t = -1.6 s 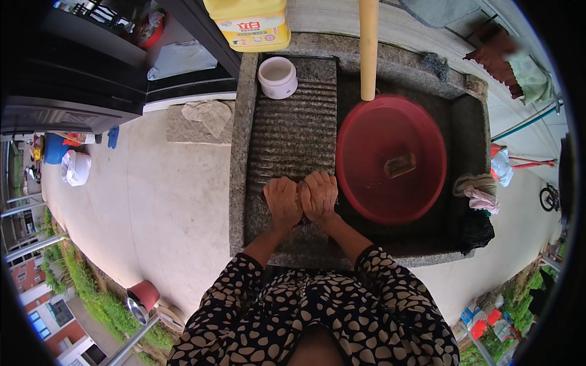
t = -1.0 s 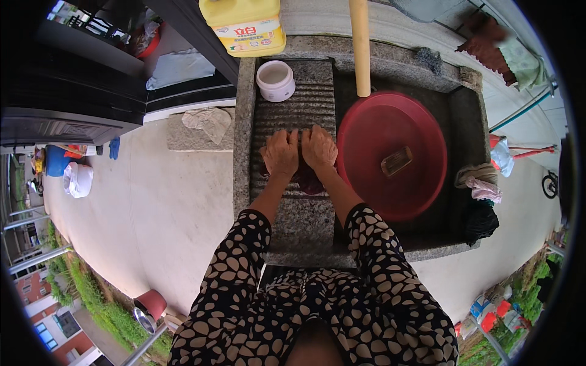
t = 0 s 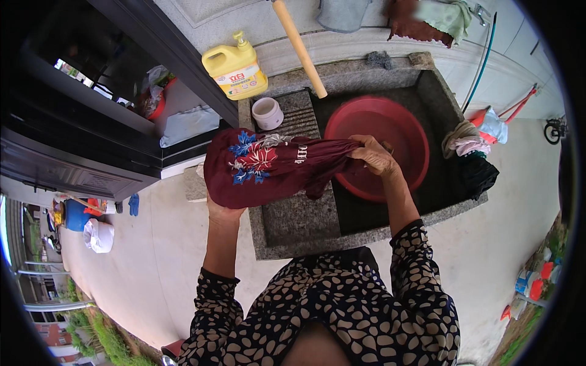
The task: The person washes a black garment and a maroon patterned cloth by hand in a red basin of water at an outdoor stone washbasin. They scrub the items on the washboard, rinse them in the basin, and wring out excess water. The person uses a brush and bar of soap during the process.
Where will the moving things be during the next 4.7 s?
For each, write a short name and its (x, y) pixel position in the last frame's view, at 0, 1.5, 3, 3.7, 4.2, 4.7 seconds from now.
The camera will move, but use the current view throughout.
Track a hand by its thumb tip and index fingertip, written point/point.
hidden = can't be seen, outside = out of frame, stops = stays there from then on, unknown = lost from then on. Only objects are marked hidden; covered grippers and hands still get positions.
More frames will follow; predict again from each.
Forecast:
maroon patterned cloth: (275, 167) (299, 183) (301, 177) (306, 181) (298, 188) (297, 191)
brown scrub brush: (386, 148) (304, 117) (298, 101) stops
left hand: (219, 161)/(234, 142) (288, 213)/(273, 214) (305, 201)/(291, 195) (303, 209)/(301, 194) (306, 218)/(307, 214) (304, 224)/(303, 219)
right hand: (345, 154)/(338, 146) (304, 115)/(305, 108) (269, 114)/(275, 118) (326, 167)/(332, 155) (302, 154)/(303, 145) (293, 187)/(295, 167)

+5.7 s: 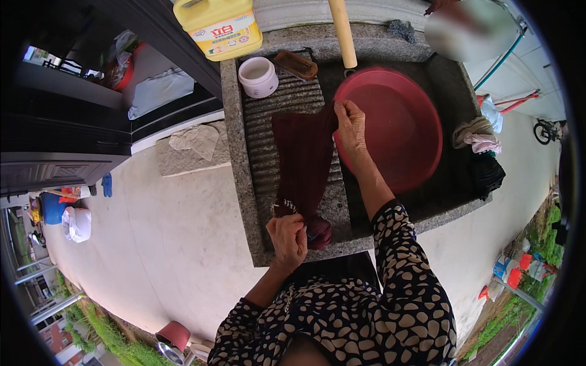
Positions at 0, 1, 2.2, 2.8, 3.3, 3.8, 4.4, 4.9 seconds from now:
maroon patterned cloth: (304, 174) (301, 172) (305, 171) (307, 189) (313, 204) (306, 189) (308, 173) (301, 172)
left hand: (305, 225)/(304, 222) (319, 227)/(317, 222) (316, 226)/(316, 223) (320, 226)/(319, 223) (323, 215)/(302, 183) (317, 218)/(332, 201) stops
right hand: (334, 106)/(333, 108) (261, 94)/(265, 85) (284, 192)/(275, 169) (290, 156)/(291, 143) (295, 182)/(301, 174) (287, 155)/(294, 150) (278, 116)/(285, 114) (267, 123)/(274, 118)

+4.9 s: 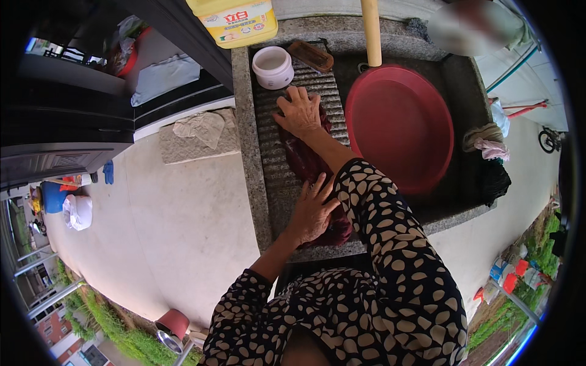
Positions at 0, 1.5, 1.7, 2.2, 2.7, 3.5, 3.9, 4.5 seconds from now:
maroon patterned cloth: (311, 169) (318, 168) (322, 203) (320, 186) (322, 171) (319, 185) (329, 210) (316, 203)
left hand: (326, 214)/(343, 197) (328, 213)/(346, 203) (325, 221)/(340, 208) (328, 217)/(346, 207) (319, 212)/(323, 199) (315, 139)/(301, 132) (322, 167)/(317, 171) (309, 149)/(306, 152)
right hand: (278, 116)/(286, 111) (297, 115)/(306, 112) (305, 174)/(316, 171) (305, 154)/(317, 155) (404, 132)/(399, 134) (390, 130)/(381, 135) (323, 155)/(324, 160) (312, 145)/(318, 152)

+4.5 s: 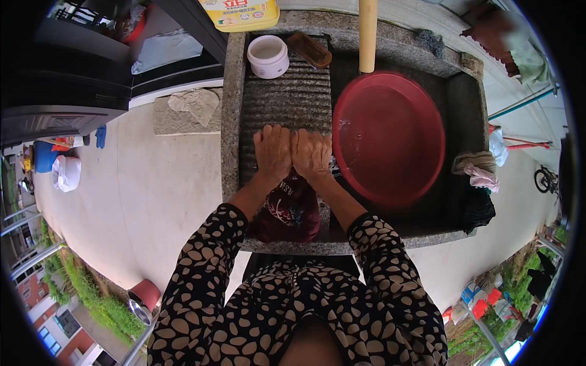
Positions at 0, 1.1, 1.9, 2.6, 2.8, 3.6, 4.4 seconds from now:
maroon patterned cloth: (290, 197) (297, 173) (298, 190) (297, 188) (296, 204) (298, 185) (295, 166)
left hand: (292, 142)/(288, 145) (296, 127)/(283, 121) (308, 203)/(278, 161) (307, 197)/(276, 157) (304, 199)/(276, 158) (309, 203)/(279, 164) (298, 222)/(297, 193)
right hand: (295, 139)/(300, 147) (299, 120)/(305, 126) (279, 154)/(284, 149) (280, 147)/(291, 142) (284, 177)/(291, 174) (285, 150)/(294, 143) (324, 109)/(332, 96)

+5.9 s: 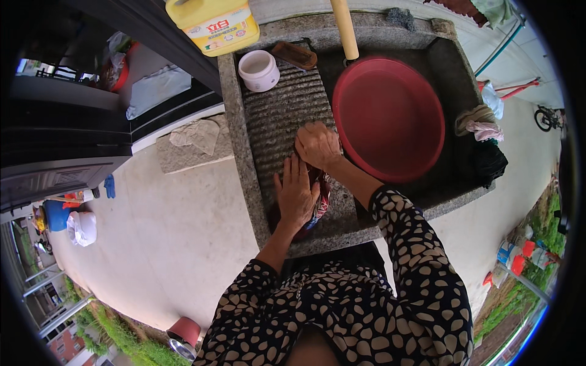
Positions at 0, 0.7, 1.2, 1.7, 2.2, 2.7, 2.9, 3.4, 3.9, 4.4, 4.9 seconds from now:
maroon patterned cloth: (309, 186) (310, 170) (403, 142) (401, 125) (377, 116) (375, 130) (389, 124) (395, 129) (369, 132) (392, 118) (394, 141)
left hand: (315, 185)/(301, 161) (317, 183)/(298, 162) (340, 152)/(343, 154) (375, 147)/(369, 142) (370, 118)/(363, 103) (359, 98)/(367, 100) (346, 102)/(363, 92) (369, 105)/(382, 101) (358, 125)/(351, 121) (377, 106)/(377, 101) (364, 121)/(376, 119)
right hand: (298, 142)/(305, 143) (302, 113)/(309, 118) (475, 85)/(472, 91) (433, 83)/(435, 73) (380, 111)/(391, 99) (374, 110)/(372, 106) (363, 119)/(370, 121) (361, 115)/(368, 123) (383, 126)/(386, 110) (364, 135)/(370, 132) (363, 116)/(368, 123)

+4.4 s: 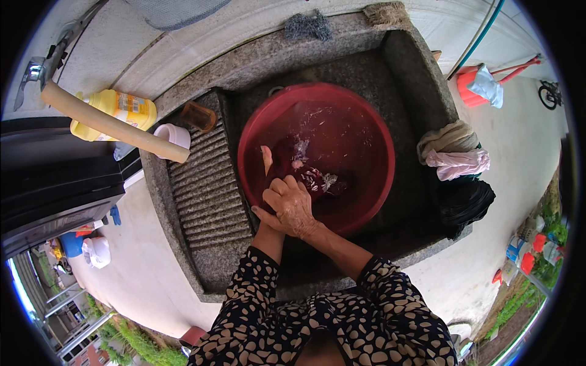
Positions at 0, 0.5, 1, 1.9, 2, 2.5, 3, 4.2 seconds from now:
maroon patterned cloth: (300, 172) (314, 193) (308, 176) (307, 166) (308, 169) (311, 141) (309, 138) (307, 175)
left hand: (273, 166)/(282, 151) (272, 177)/(288, 171) (284, 163)/(281, 157) (282, 159)/(272, 152) (283, 168)/(276, 156) (249, 143)/(237, 136) (229, 152)/(189, 102) (279, 162)/(273, 149)
right hand: (260, 203)/(271, 196) (269, 173)/(279, 178) (328, 151)/(330, 138) (325, 144)/(331, 131) (328, 151)/(332, 136) (357, 97)/(361, 85) (420, 105)/(417, 89) (326, 148)/(330, 141)

